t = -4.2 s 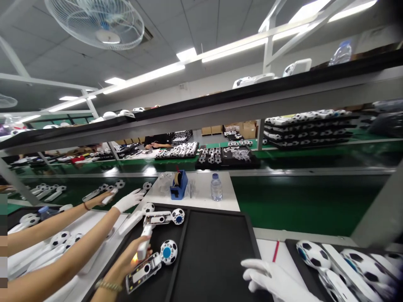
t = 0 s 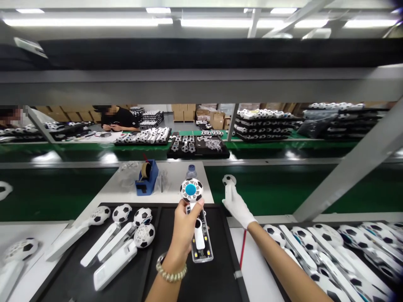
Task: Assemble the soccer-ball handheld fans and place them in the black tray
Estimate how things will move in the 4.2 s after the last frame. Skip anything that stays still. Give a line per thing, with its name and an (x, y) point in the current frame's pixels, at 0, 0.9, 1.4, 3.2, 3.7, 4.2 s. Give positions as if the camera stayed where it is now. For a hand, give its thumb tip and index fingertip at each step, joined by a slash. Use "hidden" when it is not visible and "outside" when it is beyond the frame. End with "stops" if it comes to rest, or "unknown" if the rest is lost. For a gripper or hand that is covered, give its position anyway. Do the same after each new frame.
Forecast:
white soccer-ball handheld fan: (230, 189) (384, 208) stops
white soccer-ball handheld fan: (197, 221) (288, 218) (373, 215) stops
white soccer-ball handheld fan: (124, 256) (124, 256) (132, 247) (248, 240) (242, 240) (228, 192)
white soccer-ball handheld fan: (125, 234) (125, 234) (128, 227) (215, 234) (211, 236) (201, 225)
left hand: (205, 199)/(199, 199) (199, 213)/(192, 204) (126, 260)/(128, 241) (216, 220)/(219, 223) (217, 240)/(216, 223) (213, 220)/(211, 211)

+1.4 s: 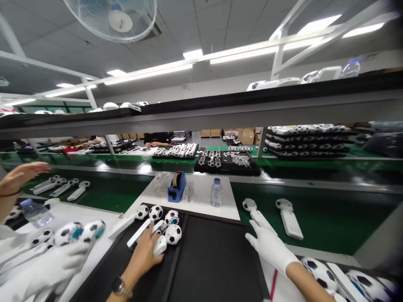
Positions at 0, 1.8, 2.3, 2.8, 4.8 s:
white soccer-ball handheld fan: (165, 241) (262, 236) (258, 239) (252, 205) (309, 216)
white soccer-ball handheld fan: (162, 225) (236, 234) (231, 233) (223, 222) (273, 212)
left hand: (159, 253)/(161, 238) (239, 230)/(243, 234) (240, 248)/(240, 233) (236, 228)/(234, 221) unknown

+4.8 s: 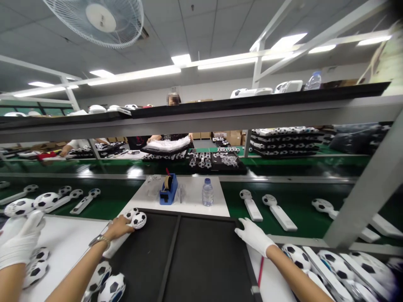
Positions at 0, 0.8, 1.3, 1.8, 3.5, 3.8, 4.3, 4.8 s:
white soccer-ball handheld fan: hidden (236, 229) (233, 224) (233, 224) (239, 199) (273, 194) stops
white soccer-ball handheld fan: hidden (204, 219) (212, 226) (207, 221) (211, 222) (217, 223) (239, 204) (238, 200)
white soccer-ball handheld fan: hidden hidden hidden hidden (145, 234) (145, 234) (144, 238) (151, 226)
right hand: (236, 226)/(237, 217) (227, 210)/(223, 215) (228, 207)/(223, 217) (230, 209)/(222, 214) (233, 211)/(234, 207) (224, 216)/(216, 223) (236, 203)/(236, 203) (233, 203)/(230, 201)

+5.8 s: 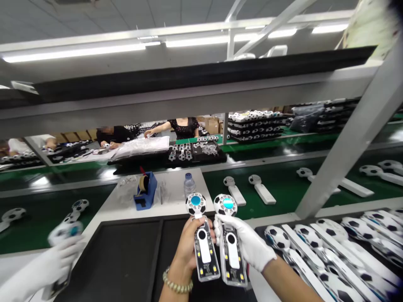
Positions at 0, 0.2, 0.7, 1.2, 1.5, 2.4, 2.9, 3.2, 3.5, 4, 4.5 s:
white soccer-ball handheld fan: (230, 241) (231, 240) (229, 236) (230, 243) (229, 243) (228, 250) (227, 254) (231, 258) (234, 244) (196, 242) (188, 244)
white soccer-ball handheld fan: (202, 237) (205, 240) (204, 239) (194, 239) (192, 239) (190, 244) (192, 229) (191, 230) (191, 234) (177, 251) (171, 251)
left hand: (206, 218)/(209, 225) (208, 220)/(211, 225) (211, 224)/(214, 220) (215, 250)/(214, 233) (214, 246)/(212, 230) (216, 259)/(206, 240) (208, 236)/(204, 231) (204, 230)/(199, 228) (204, 231)/(198, 217) (184, 211)/(206, 215) (181, 220)/(200, 225)
right hand: (218, 216)/(216, 221) (219, 214)/(217, 221) (219, 216)/(214, 222) (216, 235)/(212, 226) (215, 237)/(213, 221) unknown

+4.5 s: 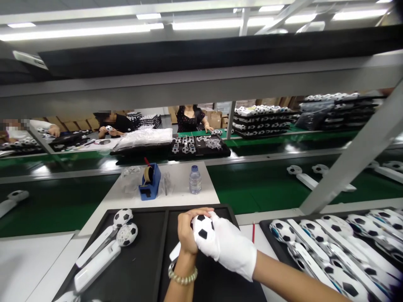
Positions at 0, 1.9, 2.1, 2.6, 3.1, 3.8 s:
white soccer-ball handheld fan: (207, 234) (253, 184) stops
white soccer-ball handheld fan: (186, 240) (198, 218) (185, 218) (174, 218) (176, 222) (172, 217)
small clear water bottle: (195, 180) (195, 180) (194, 179) (199, 178) (203, 177) (187, 178)
left hand: (191, 211)/(210, 216) (211, 239)/(198, 201) (196, 221)/(183, 196) (184, 221)/(176, 202) (178, 261)/(178, 205) (164, 249)/(168, 201)

